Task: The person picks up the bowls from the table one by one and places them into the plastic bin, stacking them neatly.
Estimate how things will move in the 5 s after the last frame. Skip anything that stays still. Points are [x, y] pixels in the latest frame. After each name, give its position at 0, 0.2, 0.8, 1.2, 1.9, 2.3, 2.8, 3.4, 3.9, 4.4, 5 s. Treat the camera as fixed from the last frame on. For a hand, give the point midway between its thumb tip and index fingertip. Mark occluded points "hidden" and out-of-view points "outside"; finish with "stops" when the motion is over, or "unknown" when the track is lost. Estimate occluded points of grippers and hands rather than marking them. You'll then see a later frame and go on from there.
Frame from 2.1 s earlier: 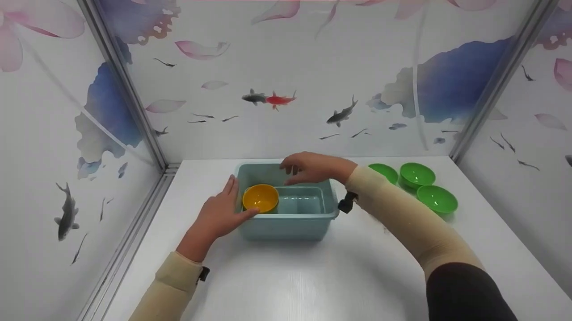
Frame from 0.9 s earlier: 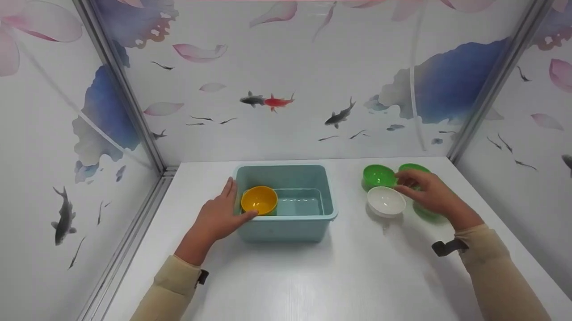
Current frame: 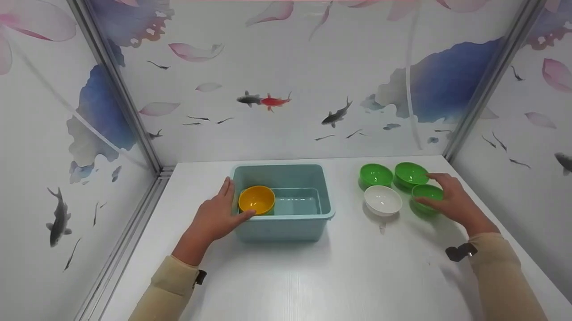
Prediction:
green bowl: [426, 198] [426, 198] [426, 198] [426, 198] [428, 199] [428, 198] [428, 198] [436, 189] [433, 182] [419, 173] [404, 168]
right hand: [423, 189] [428, 190] [433, 193] [433, 192] [434, 197] [434, 198] [434, 197] [440, 189] [435, 182] [421, 173] [406, 168]

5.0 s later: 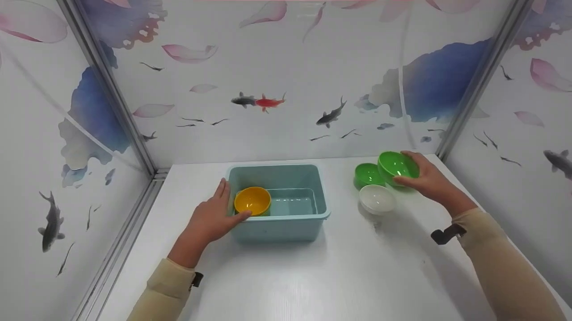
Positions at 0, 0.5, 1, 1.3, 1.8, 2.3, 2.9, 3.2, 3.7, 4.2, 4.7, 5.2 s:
green bowl: [398, 167] [385, 164] [371, 165] [360, 165] [339, 167] [313, 166] [287, 167] [274, 166] [259, 167] [253, 175] [249, 185] [249, 191]
right hand: [400, 167] [387, 166] [373, 165] [363, 165] [341, 168] [317, 168] [292, 169] [280, 168] [266, 169] [259, 177] [256, 187] [256, 192]

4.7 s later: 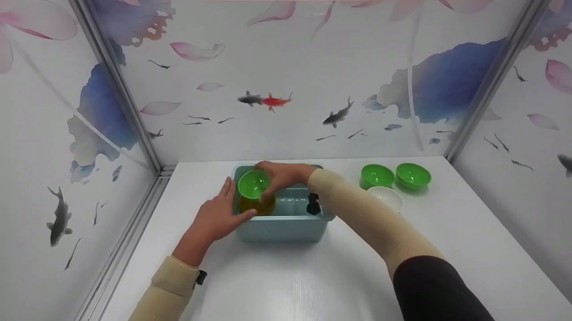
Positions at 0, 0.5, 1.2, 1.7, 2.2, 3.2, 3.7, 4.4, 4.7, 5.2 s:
green bowl: [255, 185] [254, 190] [253, 195] [253, 197] stops
right hand: [261, 187] [261, 191] [260, 195] [259, 198] [260, 201] [269, 187] [293, 176] [345, 177] [362, 180] [384, 181]

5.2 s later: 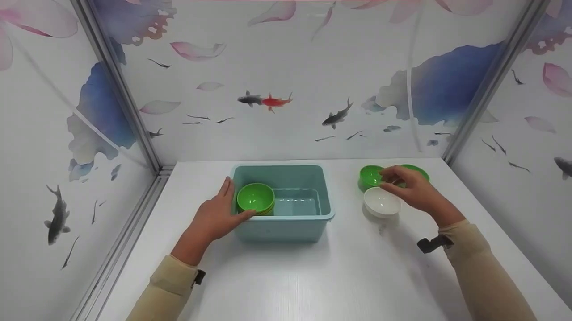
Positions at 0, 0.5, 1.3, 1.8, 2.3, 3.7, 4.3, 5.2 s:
white bowl: [382, 202] [382, 202] [382, 202] [380, 202] [379, 202] [376, 202] [370, 189] [356, 177]
right hand: [382, 182] [386, 185] [387, 197] [387, 199] [383, 201] [379, 203] [373, 190] [359, 177]

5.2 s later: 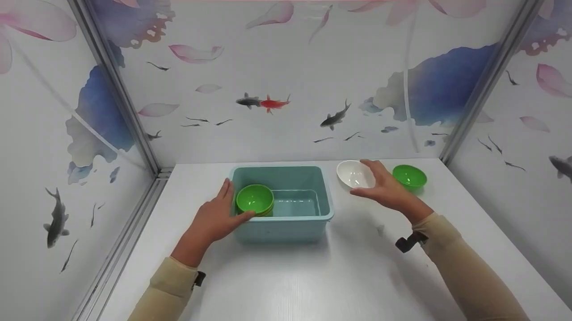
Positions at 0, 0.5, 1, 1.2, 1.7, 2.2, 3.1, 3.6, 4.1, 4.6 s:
white bowl: [355, 176] [344, 173] [328, 172] [320, 172] [301, 173] [287, 172] [268, 166] [262, 167] [259, 175] [256, 181]
right hand: [357, 177] [346, 175] [330, 175] [322, 176] [305, 177] [292, 175] [273, 168] [268, 169] [263, 178] [261, 184]

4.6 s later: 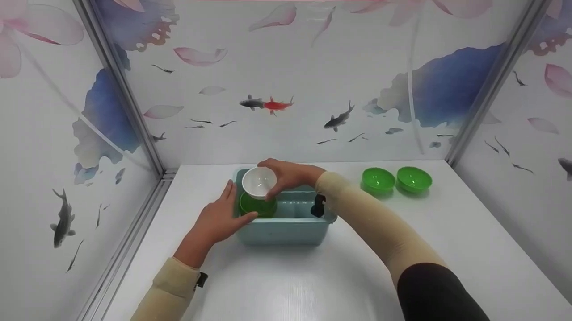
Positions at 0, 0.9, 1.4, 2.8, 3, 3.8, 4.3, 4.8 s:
white bowl: [259, 183] [256, 194] [256, 195] stops
right hand: [264, 185] [262, 196] [262, 199] [262, 202] [267, 192] [311, 184] [353, 186] [380, 186]

